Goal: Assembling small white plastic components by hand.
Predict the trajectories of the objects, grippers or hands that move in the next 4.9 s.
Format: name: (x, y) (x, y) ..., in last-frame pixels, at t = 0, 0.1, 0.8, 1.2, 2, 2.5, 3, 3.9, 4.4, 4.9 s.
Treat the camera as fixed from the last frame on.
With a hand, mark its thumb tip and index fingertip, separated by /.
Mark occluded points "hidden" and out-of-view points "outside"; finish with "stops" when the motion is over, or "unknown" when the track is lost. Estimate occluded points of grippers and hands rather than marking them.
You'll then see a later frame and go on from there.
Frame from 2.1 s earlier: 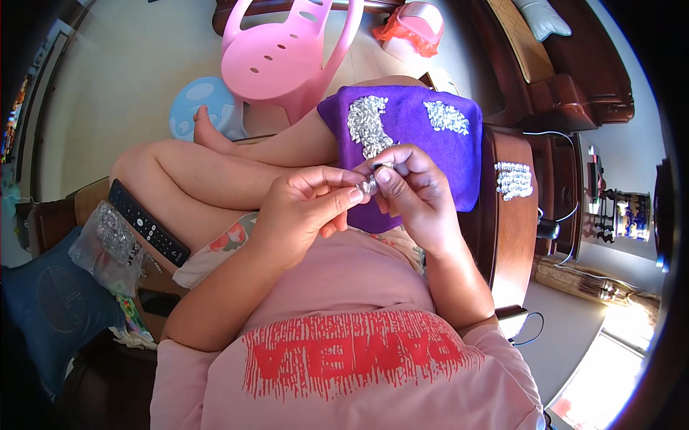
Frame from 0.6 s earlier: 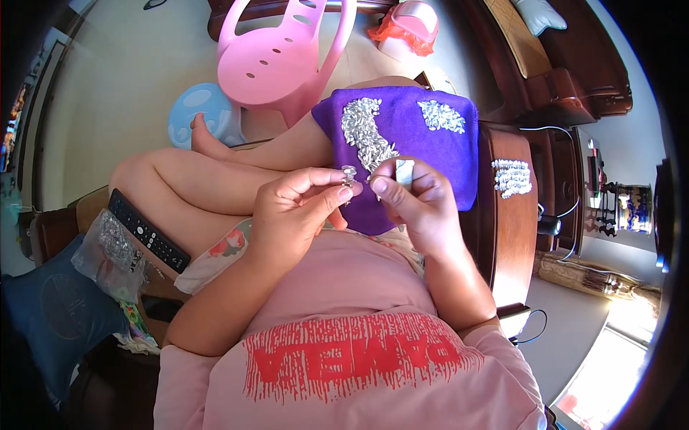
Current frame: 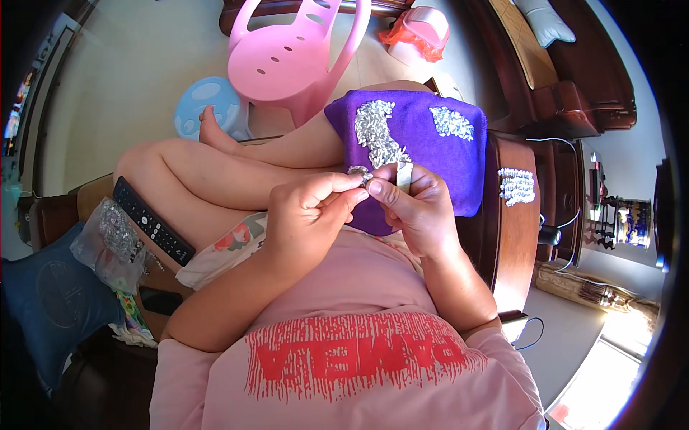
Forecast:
small flat metal tool: (404, 175) (403, 175) (404, 181) (397, 172) (383, 187) (384, 190) stops
right hand: (375, 182)/(373, 180) (374, 182)/(373, 180) (376, 189)/(370, 182) (382, 187)/(378, 182) (367, 189)/(386, 196) (367, 196)/(385, 196) (369, 194)/(385, 190) (374, 195)/(383, 195) (377, 197)/(381, 199) (377, 197)/(386, 214)

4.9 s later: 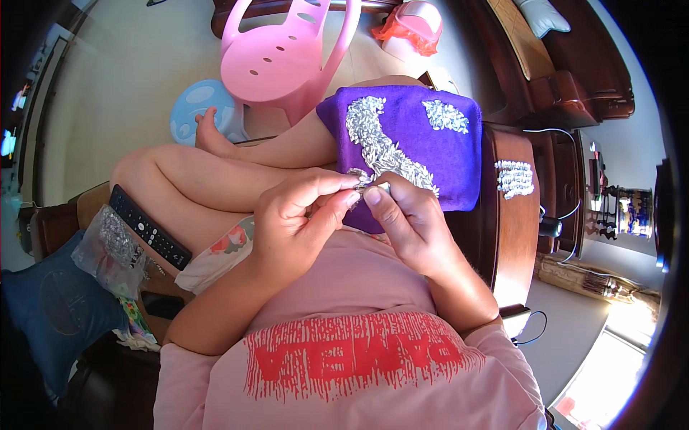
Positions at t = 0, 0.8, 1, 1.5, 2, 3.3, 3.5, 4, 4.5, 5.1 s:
left hand: (348, 199)/(354, 183) (351, 196)/(351, 178) (351, 195)/(351, 179) (347, 189)/(347, 176) (347, 191)/(348, 178) (342, 189)/(346, 179) stops
right hand: (369, 195)/(379, 211) (367, 190)/(371, 203) (369, 187)/(378, 198) (366, 189)/(376, 197) (363, 191)/(381, 193) (361, 194)/(356, 182) (359, 194)/(357, 183) (366, 191)/(358, 180) (361, 192)/(356, 182) (366, 191)/(364, 182)

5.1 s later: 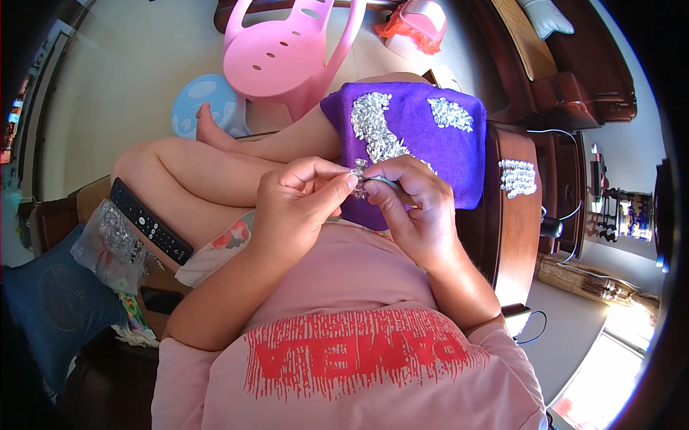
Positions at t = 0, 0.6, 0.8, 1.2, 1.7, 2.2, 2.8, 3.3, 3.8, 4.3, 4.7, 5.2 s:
small flat metal tool: (383, 182) (382, 174) (381, 174) (376, 174) (374, 174) (376, 170) (381, 170) (379, 182) (382, 181) (387, 179) (387, 175) (404, 187)
right hand: (371, 187)/(369, 177) (373, 183)/(371, 174) (373, 183)/(371, 174) (372, 184)/(369, 175) (367, 182)/(361, 173) (365, 179)/(364, 171) (376, 175)/(380, 162) (372, 186)/(371, 176) (374, 185)/(373, 176) (377, 185)/(375, 173) (379, 185)/(376, 176) (372, 192)/(381, 177)

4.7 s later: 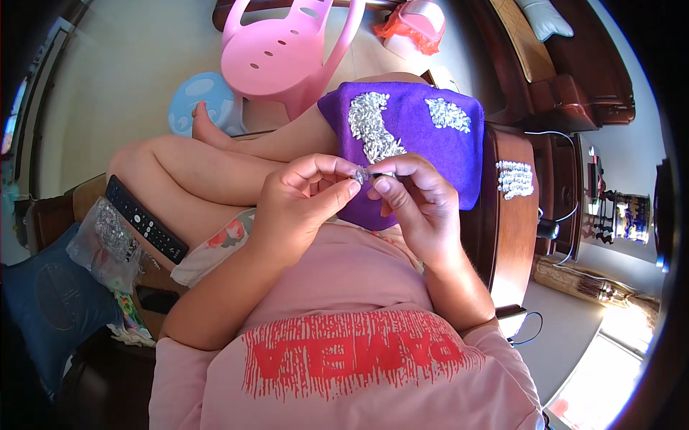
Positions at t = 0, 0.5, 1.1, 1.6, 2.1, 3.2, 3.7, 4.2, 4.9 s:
small silver rhinestone ornament: (361, 175) (361, 184) (359, 186) (352, 196) (351, 197) (351, 197) (350, 202) (359, 193) (351, 178)
small flat metal tool: (383, 175) (400, 188) (410, 179) (376, 197) (373, 198) (373, 197) (369, 203) (399, 194) (390, 176)
left hand: (351, 186)/(354, 170) (350, 193)/(358, 177) (350, 196)/(355, 181) (349, 198)/(349, 183) (349, 201)/(348, 187) (350, 202)/(349, 193) (351, 207)/(351, 201) (351, 204)/(358, 195) (345, 193)/(347, 184)
right hand: (375, 185)/(373, 176) (368, 192)/(378, 177) (388, 189)/(398, 173) (366, 204)/(383, 188) (367, 206)/(382, 192) (365, 209)/(382, 194) (368, 212)/(384, 201) (374, 206)/(376, 188) (384, 186)/(382, 179)

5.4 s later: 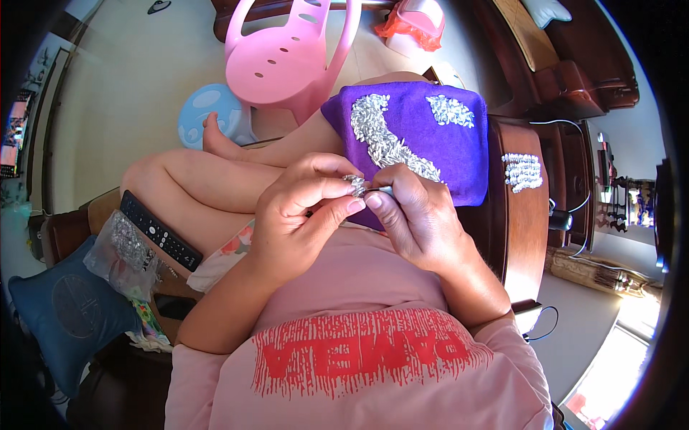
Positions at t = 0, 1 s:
small flat metal tool: (381, 190) (395, 192)

